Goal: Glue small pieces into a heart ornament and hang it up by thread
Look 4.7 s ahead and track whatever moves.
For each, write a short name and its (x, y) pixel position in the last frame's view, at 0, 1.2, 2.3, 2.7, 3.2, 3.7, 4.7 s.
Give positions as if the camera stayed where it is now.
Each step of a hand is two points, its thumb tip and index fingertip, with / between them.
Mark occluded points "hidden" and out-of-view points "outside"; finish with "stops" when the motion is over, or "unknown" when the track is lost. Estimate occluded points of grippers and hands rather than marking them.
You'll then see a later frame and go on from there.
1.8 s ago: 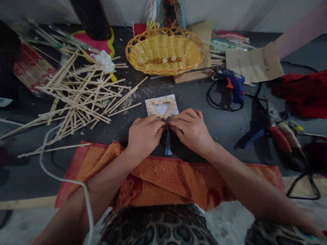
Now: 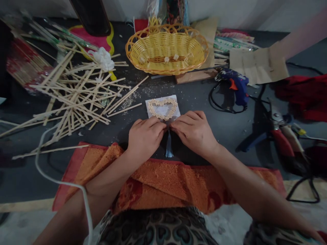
blue hot glue gun: (237, 83) (237, 83) (237, 83) (237, 83) (237, 83) (231, 94) (210, 131)
small cut wooden piece: hidden hidden hidden (178, 142) (162, 135) (164, 137) (165, 127)
left hand: (165, 128)/(165, 127) (163, 128)/(165, 129) (161, 132)/(164, 129) (181, 147)/(179, 149) (160, 136)/(160, 137) (163, 141)/(158, 137) (162, 131)/(162, 125)
right hand: (173, 126)/(172, 127) (174, 125)/(172, 129) (186, 124)/(183, 125) (187, 143)/(180, 143) (242, 97)/(250, 86) unknown

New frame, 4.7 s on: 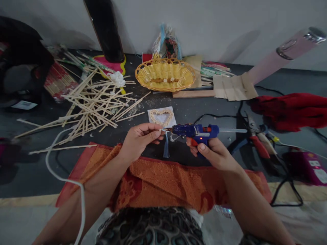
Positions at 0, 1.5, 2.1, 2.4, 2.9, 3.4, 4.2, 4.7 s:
blue hot glue gun: (197, 132) (195, 132) (216, 115) (224, 95) (222, 100) stops
right hand: (198, 145)/(190, 145) (196, 145)/(190, 146) (218, 118)/(209, 120) (228, 89)/(219, 100) (182, 141)/(177, 138) (167, 154)/(162, 152) stops

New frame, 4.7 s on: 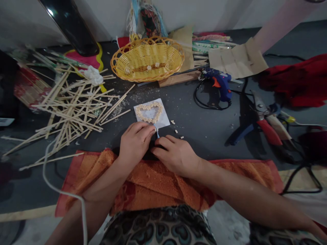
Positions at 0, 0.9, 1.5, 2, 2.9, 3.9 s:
right hand: (159, 153)/(154, 151) (159, 153)/(153, 151) (166, 139)/(162, 130) (163, 140)/(160, 130) (169, 136)/(163, 127) (165, 130)/(164, 130)

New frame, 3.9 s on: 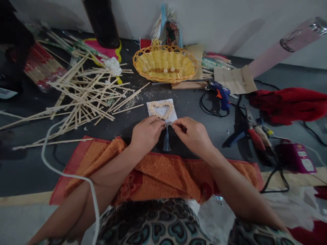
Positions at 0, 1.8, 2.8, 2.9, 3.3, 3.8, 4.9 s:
blue hot glue gun: (222, 93) (259, 94) (202, 131) (202, 131) (201, 130) (201, 130) (223, 93)
small cut wooden piece: hidden (164, 121) (167, 127) (168, 127) (167, 127) (168, 128) (172, 133)
left hand: (163, 126)/(166, 124) (164, 124)/(164, 120) (167, 129)/(165, 125) (167, 129)/(165, 125) (168, 130)/(163, 127) (168, 130)/(161, 125) (173, 135)/(163, 130)
right hand: (176, 126)/(174, 127) (245, 105)/(244, 100) (198, 149)/(195, 144) unknown

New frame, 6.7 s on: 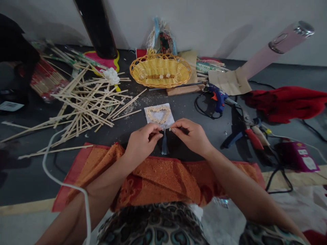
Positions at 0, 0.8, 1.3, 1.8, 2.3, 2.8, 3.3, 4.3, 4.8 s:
right hand: (173, 129)/(171, 129) (170, 129)/(166, 130) (168, 129)/(165, 129) (169, 129)/(164, 128) (169, 129)/(164, 128) (169, 129)/(164, 129) (169, 129)/(165, 130) (169, 129)/(164, 129) (195, 121)/(189, 120)

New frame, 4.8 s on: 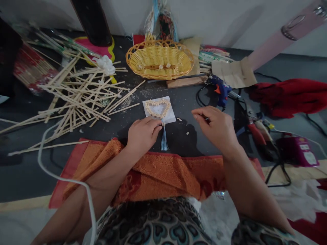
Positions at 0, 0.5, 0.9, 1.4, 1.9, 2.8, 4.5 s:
blue hot glue gun: (221, 88) (221, 88) (221, 88) (221, 88) (221, 88) (221, 88) (248, 79)
small cut wooden piece: (180, 120) (179, 119) (165, 124) (162, 122) hidden hidden hidden
left hand: (160, 126)/(162, 124) (160, 127)/(162, 124) (160, 126)/(161, 124) (160, 125)/(160, 124) (160, 124)/(160, 124) (162, 125)/(163, 123) (170, 134)/(172, 128)
right hand: (197, 115)/(190, 114) (184, 120)/(181, 121) (170, 126)/(169, 127) (166, 126)/(167, 127) (167, 124)/(162, 124) (188, 131)/(181, 129) (242, 86)/(241, 93)

